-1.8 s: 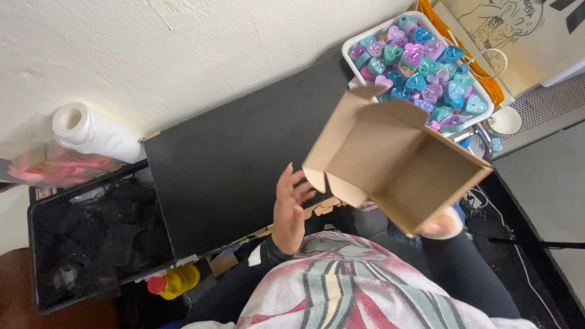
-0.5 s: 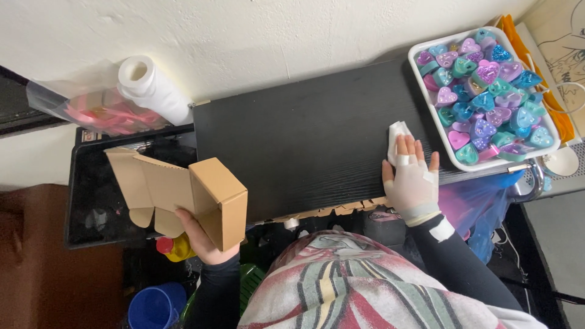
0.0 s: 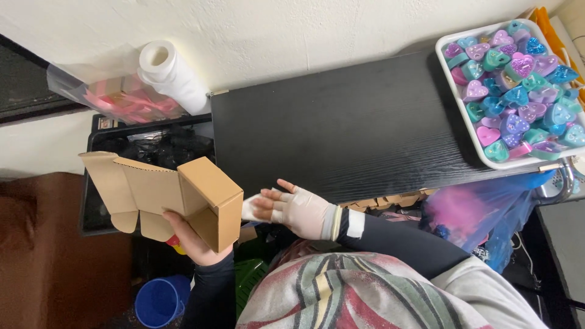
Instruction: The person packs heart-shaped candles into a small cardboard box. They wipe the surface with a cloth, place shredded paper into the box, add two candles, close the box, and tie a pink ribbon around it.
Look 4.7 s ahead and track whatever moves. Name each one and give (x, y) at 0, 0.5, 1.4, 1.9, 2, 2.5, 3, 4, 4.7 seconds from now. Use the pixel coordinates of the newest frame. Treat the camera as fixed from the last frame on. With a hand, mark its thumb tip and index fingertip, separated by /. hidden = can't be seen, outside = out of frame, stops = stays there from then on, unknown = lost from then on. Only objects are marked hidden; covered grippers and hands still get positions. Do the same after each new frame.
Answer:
small cardboard box: (175, 199) (172, 204) (227, 177) (322, 149) (339, 150) (353, 127) (348, 135) (388, 115) (388, 115)
white cloth: (254, 209) (424, 75) (388, 117) (443, 116) (445, 116) (444, 137) stops
blue plastic bag: (480, 212) (480, 212) (480, 212) (480, 212) (480, 212) (480, 212) (480, 212) (455, 225) (453, 220)
left hand: (166, 217)/(180, 190) (166, 224)/(170, 204) (206, 192)/(223, 169) (302, 157)/(305, 163) (317, 151)/(313, 146) (325, 143)/(310, 126) (339, 177)/(333, 137) (426, 245)/(436, 246) (421, 213)/(423, 197)
right hand: (286, 217)/(255, 207) (399, 95)/(414, 71) (389, 148)/(388, 123) (420, 138)/(442, 112) (425, 137)/(441, 117) (413, 159)/(414, 147) (366, 174)/(364, 144) (422, 229)/(420, 229) (389, 230)/(379, 227)

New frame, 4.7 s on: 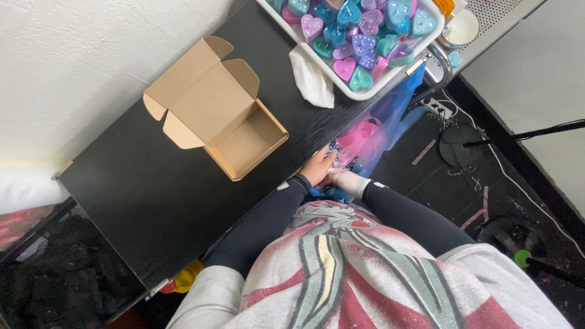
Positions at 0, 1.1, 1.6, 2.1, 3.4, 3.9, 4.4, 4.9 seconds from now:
small cardboard box: (217, 110) (217, 110) (217, 110) (217, 110) (217, 110) (195, 127) (161, 134) (161, 134)
bunch of black and white shredded paper: (336, 160) (331, 154) (328, 155) (333, 152) (307, 154) (297, 168) (293, 173) (246, 184)
left hand: (335, 156)/(331, 138) (321, 180)/(310, 146) (328, 168)/(317, 149) (333, 169)/(318, 148) (250, 184)/(247, 166) (233, 174)/(230, 170) (235, 175)/(223, 161) (208, 170)/(240, 146)
right hand: (325, 182)/(317, 185) (333, 157)/(336, 146) (333, 152)/(333, 136) (336, 147)/(331, 135) (327, 139)/(300, 123) (305, 156)/(290, 147) (298, 166)/(286, 157) (231, 184)/(229, 161)

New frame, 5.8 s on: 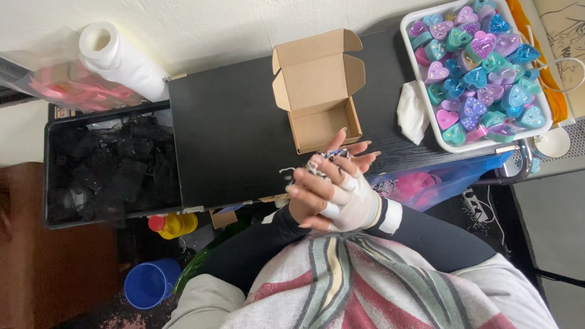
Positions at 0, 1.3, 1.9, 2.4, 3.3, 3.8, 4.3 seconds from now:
small cardboard box: (318, 93) (318, 93) (330, 121) (325, 119) (323, 120) (328, 120) (330, 118)
bunch of black and white shredded paper: (324, 164) (316, 144) (339, 154) (330, 149) (332, 153) (330, 150) (327, 148)
left hand: (337, 162)/(335, 181) (330, 146)/(305, 119) (346, 180)/(348, 137) (336, 179)/(326, 152) (337, 194)/(323, 163) (329, 195)/(320, 155) (327, 188)/(323, 161)
right hand: (300, 228)/(291, 202) (347, 170)/(353, 133) (355, 183)/(369, 160) (342, 182)/(336, 155) (343, 183)/(344, 157) (347, 184)/(347, 157) (347, 182)/(349, 163)

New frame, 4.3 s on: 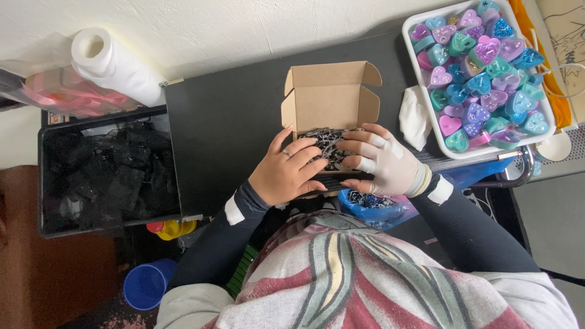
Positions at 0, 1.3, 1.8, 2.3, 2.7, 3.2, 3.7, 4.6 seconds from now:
left hand: (327, 190)/(322, 162) (323, 176)/(318, 167) (324, 176)/(320, 169) (324, 176)/(321, 168) (326, 178)/(321, 168) (327, 178)/(322, 164) (324, 176)/(316, 163) (325, 173)/(306, 166)
right hand: (346, 184)/(348, 164) (331, 184)/(352, 149) (361, 133)/(371, 131) (362, 134)/(367, 137) (352, 154)/(354, 148) (351, 182)/(361, 163) (348, 173)/(360, 159) (343, 171)/(352, 161)

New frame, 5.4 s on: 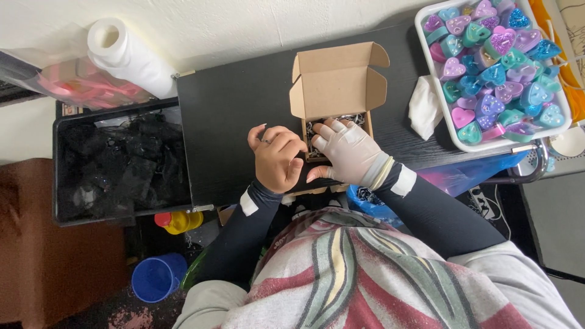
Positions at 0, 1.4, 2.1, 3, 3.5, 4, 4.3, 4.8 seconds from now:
small cardboard box: (337, 102) (330, 101) (325, 95) stops
purple glitter heart candle: (489, 106) (489, 106) (489, 106) (396, 156) (384, 155) stops
pink heart candle: (494, 132) (494, 132) (494, 132) (494, 132) (494, 132) (494, 132) (505, 137) (516, 136)
left hand: (302, 156)/(303, 150) (328, 164)/(318, 150) (333, 153)/(329, 143) (335, 156)/(329, 148) (333, 156)/(329, 149) (333, 156)/(330, 149) (332, 156)/(330, 149) (357, 169)/(357, 155)
right hand: (308, 181)/(319, 143) (350, 162)/(360, 152) (475, 125)/(517, 115) (400, 167)/(395, 144) (458, 137)/(472, 120) (491, 144)/(507, 134) (505, 145)/(517, 133) (517, 146)/(528, 134)

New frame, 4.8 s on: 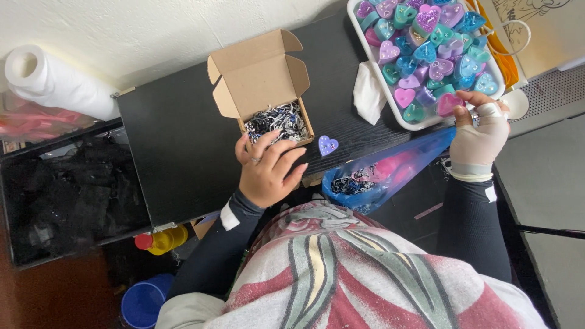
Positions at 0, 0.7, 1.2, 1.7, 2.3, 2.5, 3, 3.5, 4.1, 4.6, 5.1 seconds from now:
white cloth: (368, 92) (368, 92) (368, 92) (369, 93) (328, 175) (330, 172) (323, 186) (338, 169) (333, 188) (362, 162) (350, 140)
purple glitter heart candle: (327, 145) (319, 158) (294, 183) (295, 180) (303, 180) (300, 179) (285, 177) (312, 188) (309, 191) (274, 184) (271, 175)
pink heart candle: (449, 104) (348, 147) (321, 147) stops
left hand: (305, 163)/(302, 150) (331, 169)/(315, 144) (311, 197)/(289, 169) (308, 194)/(293, 164) (319, 195)/(289, 150) (321, 195)/(288, 147) (309, 191)/(283, 152) (332, 202)/(322, 170) (316, 210)/(317, 170) (290, 195)/(277, 169) (278, 184)/(273, 160)
right hand: (453, 113)/(459, 100) (350, 149)/(349, 140) (332, 153)/(326, 136) (361, 121)/(372, 112) (313, 180)/(325, 162) (316, 172)/(327, 157) (321, 196)/(315, 193) (330, 184)/(304, 173) (319, 190)/(300, 184) (334, 173)/(342, 170) (318, 155)/(336, 150)

